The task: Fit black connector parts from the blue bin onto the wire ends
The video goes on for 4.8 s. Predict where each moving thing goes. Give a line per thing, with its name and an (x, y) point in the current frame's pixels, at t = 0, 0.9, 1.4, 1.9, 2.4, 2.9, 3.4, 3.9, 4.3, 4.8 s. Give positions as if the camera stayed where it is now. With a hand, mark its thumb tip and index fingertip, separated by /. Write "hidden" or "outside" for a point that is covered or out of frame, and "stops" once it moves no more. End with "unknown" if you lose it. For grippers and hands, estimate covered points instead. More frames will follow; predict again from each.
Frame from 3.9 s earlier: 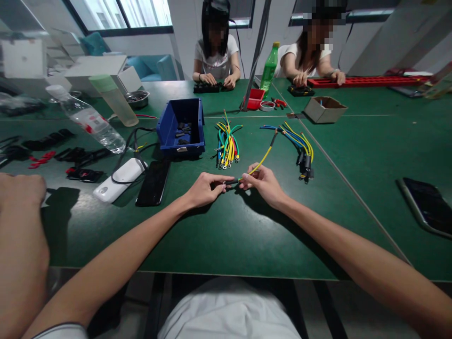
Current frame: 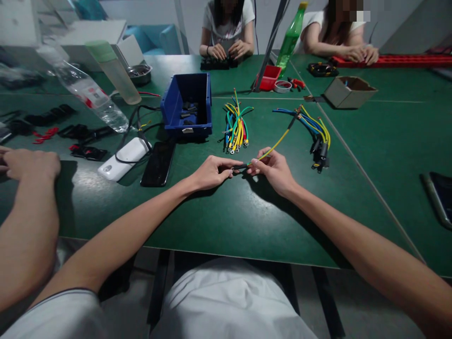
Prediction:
left hand: (232, 174)/(244, 165) (232, 174)/(244, 166) (238, 171)/(243, 166) (238, 169)/(243, 165) (239, 170)/(244, 165) (233, 173)/(243, 165) (238, 176)/(247, 164) (239, 169)/(243, 166) (239, 167)/(243, 164) (241, 171)/(245, 166)
right hand: (251, 162)/(259, 158) (251, 162)/(258, 158) (251, 161)/(257, 157) (249, 161)/(251, 156) (242, 166)/(250, 161) (245, 165)/(254, 160) (249, 163)/(256, 151) (246, 164)/(253, 152) stops

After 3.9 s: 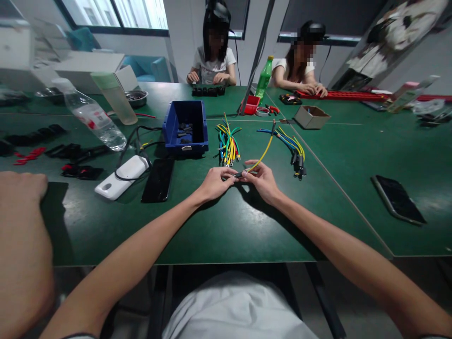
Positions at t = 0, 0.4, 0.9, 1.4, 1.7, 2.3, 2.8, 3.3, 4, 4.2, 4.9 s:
yellow wire with ring terminal: (263, 155) (269, 151) (268, 153) (272, 148) (277, 144) (278, 139) (281, 138) (296, 130) (311, 124) (311, 124) (306, 130)
black connector sleeve: (239, 175) (238, 171) (240, 176) (246, 173) (253, 164) (265, 163) (267, 161) (287, 152) (305, 149) (306, 150) (304, 156)
left hand: (237, 179)/(240, 175) (237, 177)/(240, 174) (239, 180)/(241, 175) (233, 176)/(237, 173) (227, 175)/(235, 173) (195, 144)/(199, 140) (194, 127)/(192, 123) (195, 141)/(196, 134) (194, 137)/(200, 133) stops
right hand: (243, 173)/(247, 163) (243, 173)/(245, 164) (244, 174)/(246, 165) (250, 170)/(253, 155) (256, 164)/(264, 144) (267, 160)/(275, 142) (272, 157)/(280, 140) (287, 150)/(292, 136) (305, 147)/(311, 133) (304, 148)/(311, 134) (309, 153)/(310, 142)

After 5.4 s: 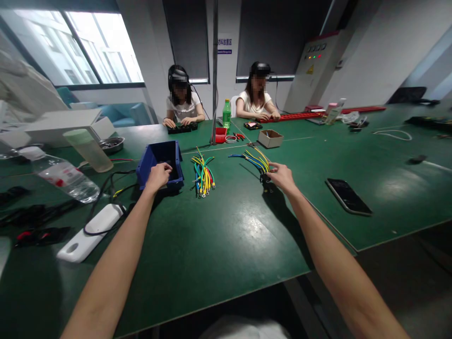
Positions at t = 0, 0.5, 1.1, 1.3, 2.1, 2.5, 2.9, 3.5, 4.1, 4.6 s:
green wire with yellow-collared ring terminal: hidden hidden hidden hidden hidden hidden (207, 170) (219, 167) (215, 166) (217, 171)
left hand: (170, 171)/(172, 170) (170, 172)/(172, 170) (170, 172)/(171, 170) (170, 172)/(171, 170) (168, 173)/(171, 171) (171, 172)/(172, 170) (170, 175)/(174, 172) (169, 178)/(175, 173) (170, 171)/(171, 170) (162, 177)/(161, 174)
right hand: (269, 174)/(268, 165) (271, 177)/(266, 169) (270, 175)/(269, 168) (268, 176)/(269, 171) (243, 177)/(248, 183) (220, 177)/(223, 180) (208, 172)/(214, 173) (220, 169)/(222, 176) (220, 171)/(221, 176) (220, 174)/(220, 176)

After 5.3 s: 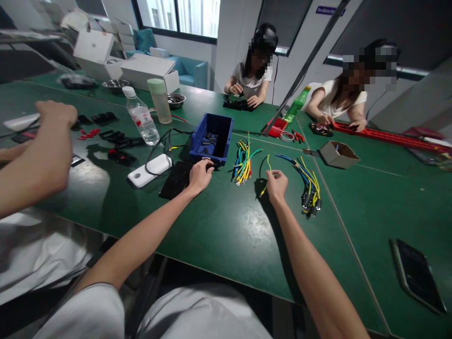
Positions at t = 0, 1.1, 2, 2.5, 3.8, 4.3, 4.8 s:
green wire with yellow-collared ring terminal: (270, 169) (272, 179) (274, 182) (271, 185) (265, 187) (260, 188) (269, 182)
black connector sleeve: (211, 166) (216, 172) (222, 175) (219, 179) (224, 184) stops
left hand: (213, 168)/(215, 165) (214, 173)/(217, 173) (221, 178)/(222, 176) (219, 179)/(220, 179) (223, 187)/(224, 186) (223, 189)/(226, 187) (223, 188)/(224, 184)
right hand: (268, 171)/(269, 174) (262, 181)/(264, 185) (263, 181)/(265, 184) (263, 182)/(264, 186) (259, 183)/(262, 187) stops

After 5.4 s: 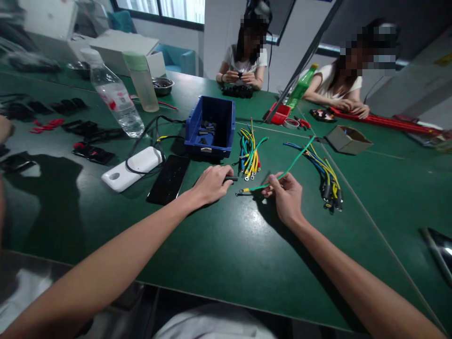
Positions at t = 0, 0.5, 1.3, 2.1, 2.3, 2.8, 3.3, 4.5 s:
green wire with yellow-collared ring terminal: (285, 172) (290, 172) (295, 174) (296, 175) (297, 175) (298, 175) (299, 174) (291, 172)
black connector sleeve: (231, 178) (232, 177) (237, 180) (237, 181) (237, 179) (236, 180) (237, 181) (239, 185)
left hand: (230, 181)/(233, 178) (230, 179)/(232, 178) (237, 185)/(237, 181) (238, 185)/(238, 180) (237, 183)/(237, 179) (238, 184)/(237, 180) (239, 185)/(237, 182) (242, 189)/(241, 185)
right hand: (271, 175)/(274, 179) (277, 173)/(279, 177) (282, 173)/(283, 176) (280, 173)/(284, 176) (282, 173)/(284, 177) (282, 173)/(285, 177) (282, 174)/(284, 177) (274, 175)/(277, 177)

